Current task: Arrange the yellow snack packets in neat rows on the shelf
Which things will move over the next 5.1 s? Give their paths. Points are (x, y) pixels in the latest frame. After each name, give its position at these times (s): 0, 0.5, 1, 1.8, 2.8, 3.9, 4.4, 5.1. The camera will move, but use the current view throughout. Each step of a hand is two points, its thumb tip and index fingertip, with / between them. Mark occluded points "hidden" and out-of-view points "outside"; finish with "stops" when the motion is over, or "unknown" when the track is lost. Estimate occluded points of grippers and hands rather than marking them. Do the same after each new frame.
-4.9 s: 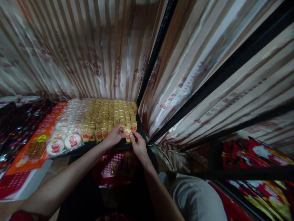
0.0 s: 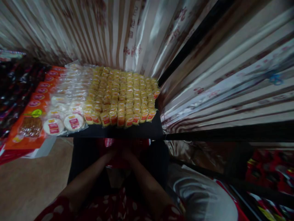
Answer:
yellow snack packet with red label: hidden hidden hidden (133, 144) (164, 96) hidden hidden hidden

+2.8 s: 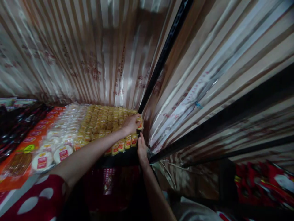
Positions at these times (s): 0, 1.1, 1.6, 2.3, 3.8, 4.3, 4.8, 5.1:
left hand: (140, 122)/(142, 117) (140, 122)/(142, 123) stops

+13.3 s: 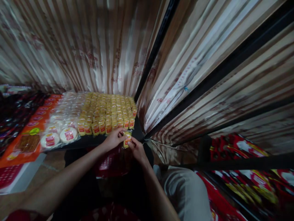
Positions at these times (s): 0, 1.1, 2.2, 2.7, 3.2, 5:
yellow snack packet with red label: (127, 139) (140, 112) (137, 113) (136, 112) hidden (135, 114)
left hand: (127, 136)/(127, 131) (139, 111)/(140, 109) (136, 113)/(138, 112) (136, 112)/(136, 112) (135, 112)/(136, 112) (128, 155)/(130, 156)
right hand: (128, 142)/(125, 136) (141, 121)/(141, 118) unknown

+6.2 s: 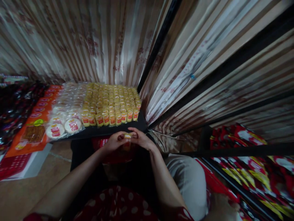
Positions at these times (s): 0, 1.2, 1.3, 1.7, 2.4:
yellow snack packet with red label: (128, 138) (143, 108) (143, 107) (142, 108) (139, 106)
left hand: (128, 140)/(128, 135) (142, 108)/(143, 106) (143, 108)/(142, 106) (141, 109)/(141, 108) (137, 126)/(141, 119)
right hand: (128, 141)/(128, 130) (136, 124)/(135, 118) (137, 123)/(136, 118) (140, 116)/(142, 111) (140, 117)/(140, 111)

